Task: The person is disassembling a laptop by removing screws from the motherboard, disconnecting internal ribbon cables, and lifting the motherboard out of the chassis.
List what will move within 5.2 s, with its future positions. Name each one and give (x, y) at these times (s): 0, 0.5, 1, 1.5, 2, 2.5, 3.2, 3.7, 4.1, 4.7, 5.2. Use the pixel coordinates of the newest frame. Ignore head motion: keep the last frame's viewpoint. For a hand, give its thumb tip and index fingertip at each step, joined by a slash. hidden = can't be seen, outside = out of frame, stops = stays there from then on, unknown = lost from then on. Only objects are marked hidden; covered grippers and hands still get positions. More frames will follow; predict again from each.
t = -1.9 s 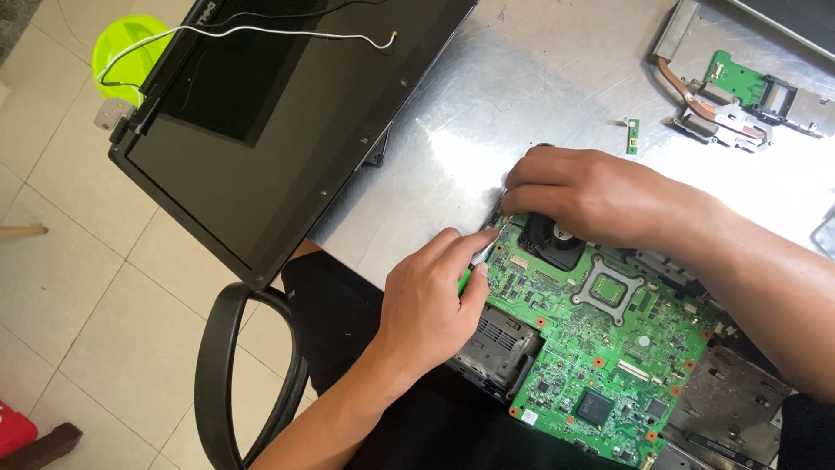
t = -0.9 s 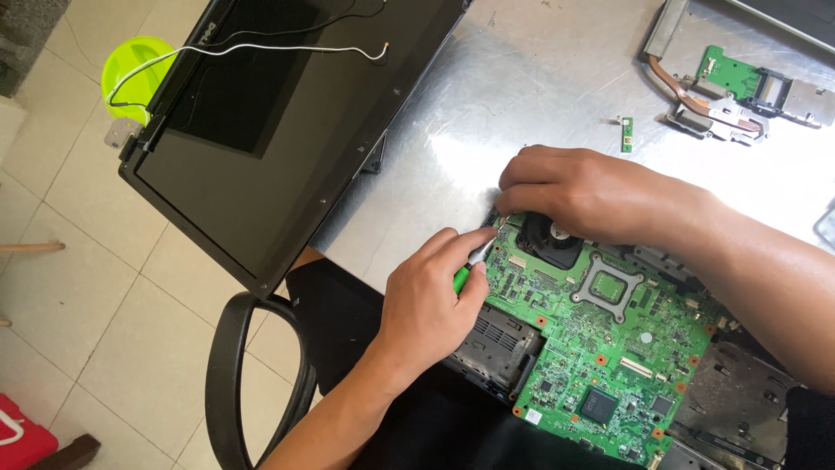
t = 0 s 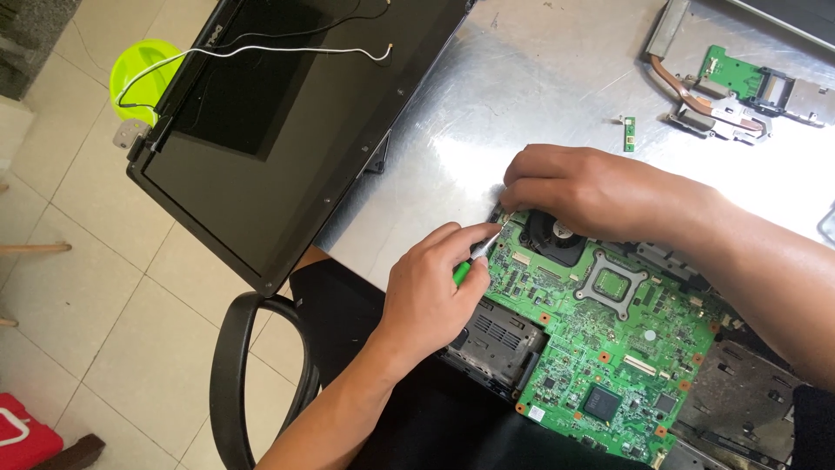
green-handled screwdriver: (468, 265) (483, 271) (460, 264) (441, 235) (501, 229) (495, 249) (476, 266) (458, 246) (506, 215) stops
left hand: (479, 260)/(495, 230) (485, 269)/(506, 244) (469, 264)/(485, 232) (452, 223)/(471, 191) (464, 213)/(480, 181) (462, 220)/(479, 189) (463, 230)/(483, 202) (480, 227)/(496, 202) (517, 311)/(537, 205) (513, 312)/(532, 196) (511, 335)/(529, 197)
right hand: (518, 204)/(516, 209) (516, 214)/(510, 223) (516, 188)/(521, 186) (592, 143)/(557, 142) outside outside outside (738, 359)/(777, 316) (564, 383)/(663, 331) (554, 336)/(633, 287) (564, 350)/(633, 307)

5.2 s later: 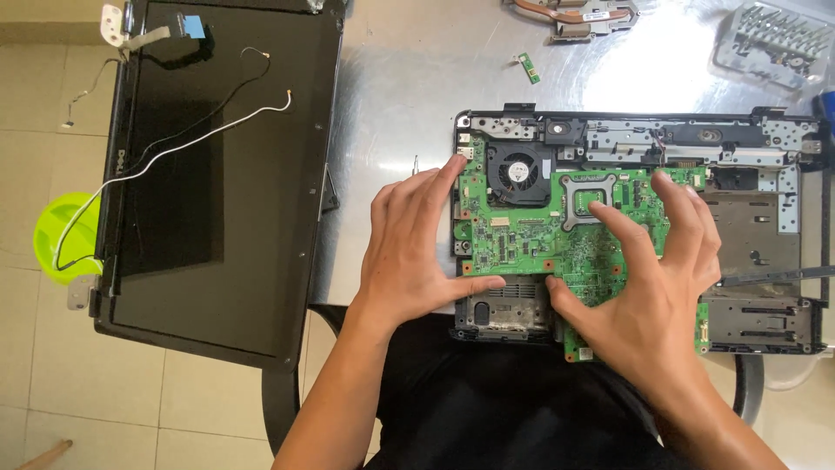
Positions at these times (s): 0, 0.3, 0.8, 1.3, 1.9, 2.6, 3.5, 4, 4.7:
green laptop motherboard: (600, 252) (600, 263) (633, 273) (673, 274) (686, 256) (635, 271) (691, 329) (663, 414) (659, 443)
left hand: (506, 288)/(458, 162) (509, 311)/(467, 171) (511, 320)/(479, 197) (596, 389)/(500, 223) (506, 288)/(446, 186) (483, 284)/(446, 180) (526, 369)/(513, 267) (579, 428)/(590, 385) (609, 469)/(609, 414)
right hand: (557, 278)/(591, 210) (554, 294)/(584, 229) (586, 299)/(620, 237) (639, 322)/(669, 245) (635, 289)/(675, 226) (592, 297)/(619, 242) unknown

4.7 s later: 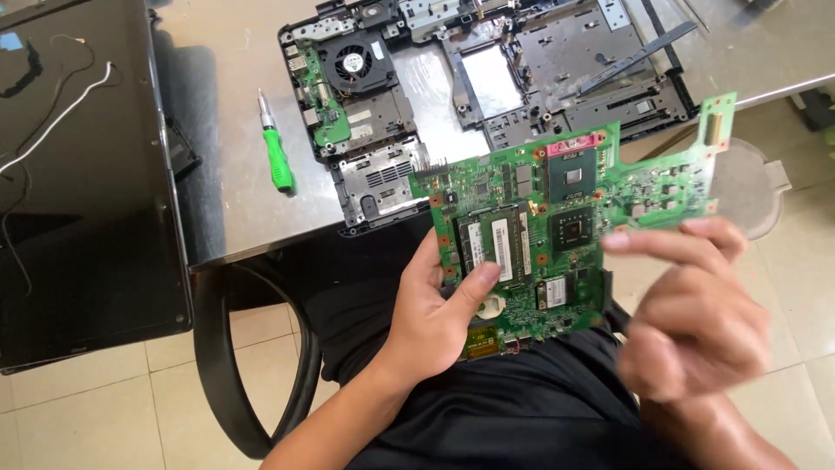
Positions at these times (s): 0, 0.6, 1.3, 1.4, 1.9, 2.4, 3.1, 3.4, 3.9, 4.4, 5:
green laptop motherboard: (555, 242) (537, 231) (528, 215) (525, 206) (541, 205) (549, 229) (535, 246) (551, 272) (539, 257) (513, 226) (512, 233)
left hand: (492, 265)/(486, 225) (494, 271)/(484, 242) (477, 255)/(466, 220) (463, 249)/(459, 220) (486, 251)/(476, 220) (477, 269)/(466, 245) (461, 297)/(438, 279) (479, 323)/(466, 298) (467, 309)/(445, 303) (446, 243)/(442, 217) (447, 259)/(451, 226)
right hand: (655, 305)/(640, 325) (528, 214)/(533, 215) (537, 235)/(532, 205) (555, 288)/(564, 275) (519, 318)/(567, 323) (755, 199)/(800, 158) (711, 199)/(709, 181) (726, 206)/(728, 195) (719, 199)/(715, 184) (644, 171)/(636, 166) (616, 176)/(608, 170)

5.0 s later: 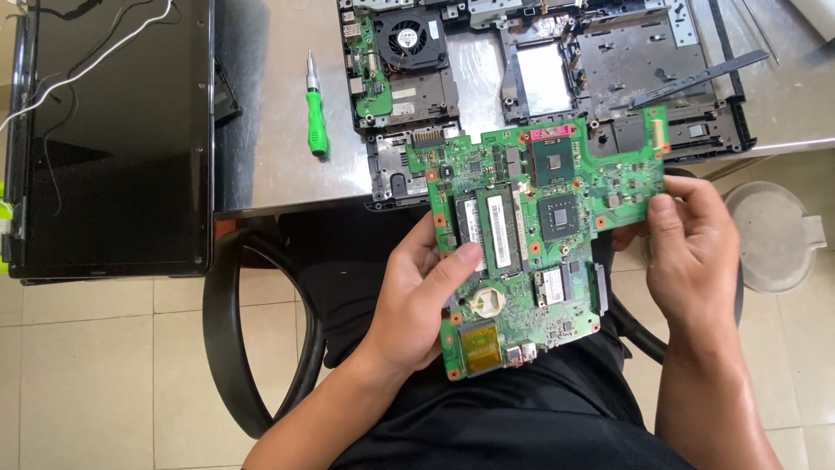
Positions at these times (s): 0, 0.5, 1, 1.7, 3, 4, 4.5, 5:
green laptop motherboard: (541, 235) (562, 230) (552, 225) (423, 134) outside outside (96, 19) (117, 29)
left hand: (473, 248)/(482, 217) (481, 239)/(481, 210) (476, 236)/(475, 207) (412, 239)/(379, 171) (28, 297)/outside (199, 206)/(141, 151) (244, 228)/(174, 194) (256, 230)/(150, 195)
right hand: (659, 195)/(650, 188) (716, 201)/(718, 190) (717, 200)/(714, 177) (544, 200)/(523, 167) outside (387, 25)/(391, 62) (413, 24)/(435, 45) (415, 21)/(428, 52)

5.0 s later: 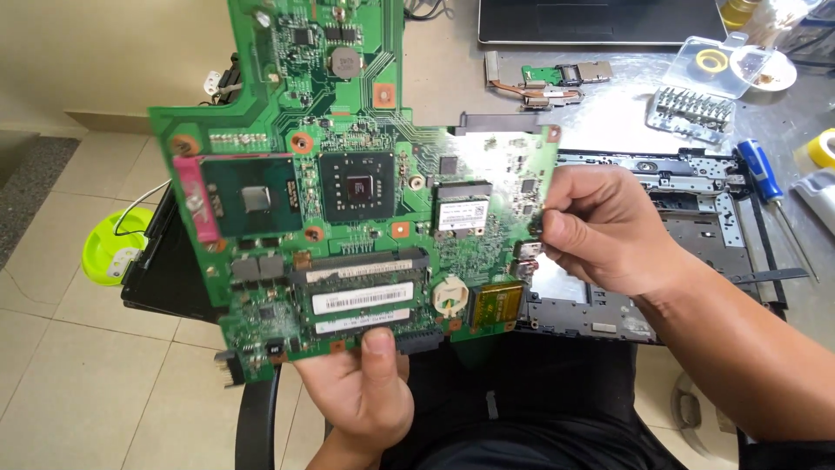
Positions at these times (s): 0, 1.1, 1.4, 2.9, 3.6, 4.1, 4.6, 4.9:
green laptop motherboard: (376, 211) (240, 164) (273, 144) (361, 92) stops
black laptop bottom chassis: (620, 245) (620, 245) (620, 245) (601, 247) (583, 195) (587, 235) (595, 235) (589, 229)
thin black plastic strip: (766, 275) hidden hidden (726, 291) (758, 263) (783, 240) (793, 257) (811, 300)
left hand: (378, 335)/(301, 284) (194, 269)/(172, 247) (179, 319)/(86, 322) (499, 233)/(473, 187) (471, 210)/(452, 172) (481, 227)/(475, 198) (503, 227)/(492, 203) (500, 223)/(491, 201)
right hand: (545, 222)/(545, 237) (348, 136)/(345, 141) (354, 118)/(352, 122) (763, 287)/(773, 253) unknown

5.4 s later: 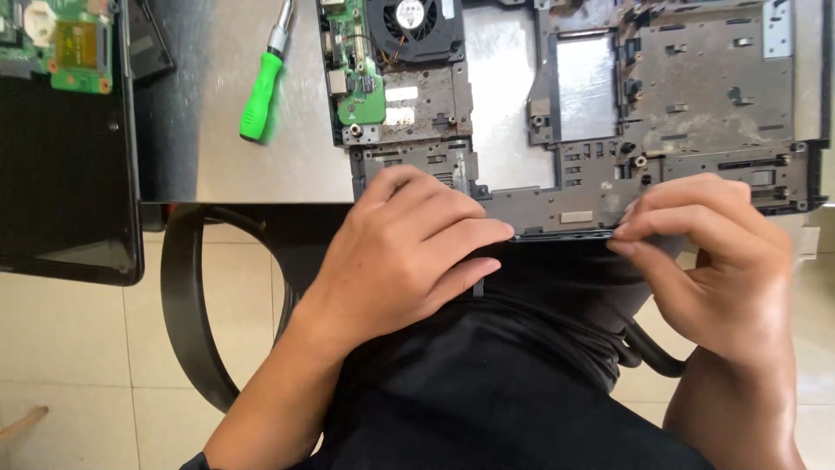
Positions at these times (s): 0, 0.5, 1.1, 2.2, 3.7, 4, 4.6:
thin black plastic strip: (561, 235) (570, 230) (633, 297) (606, 249) (651, 246) (645, 244) (562, 259)
left hand: (500, 250)/(500, 232) (510, 237)/(500, 235) (588, 311)/(600, 259) (547, 236)/(575, 202) (548, 233)/(569, 215) (548, 235)/(567, 214) (355, 219)/(300, 133)
right hand: (611, 228)/(628, 238) (612, 237)/(628, 233) (581, 314)/(590, 296) (638, 235)/(659, 236) (629, 250)/(698, 217) (633, 245)/(663, 233) (834, 221)/outside

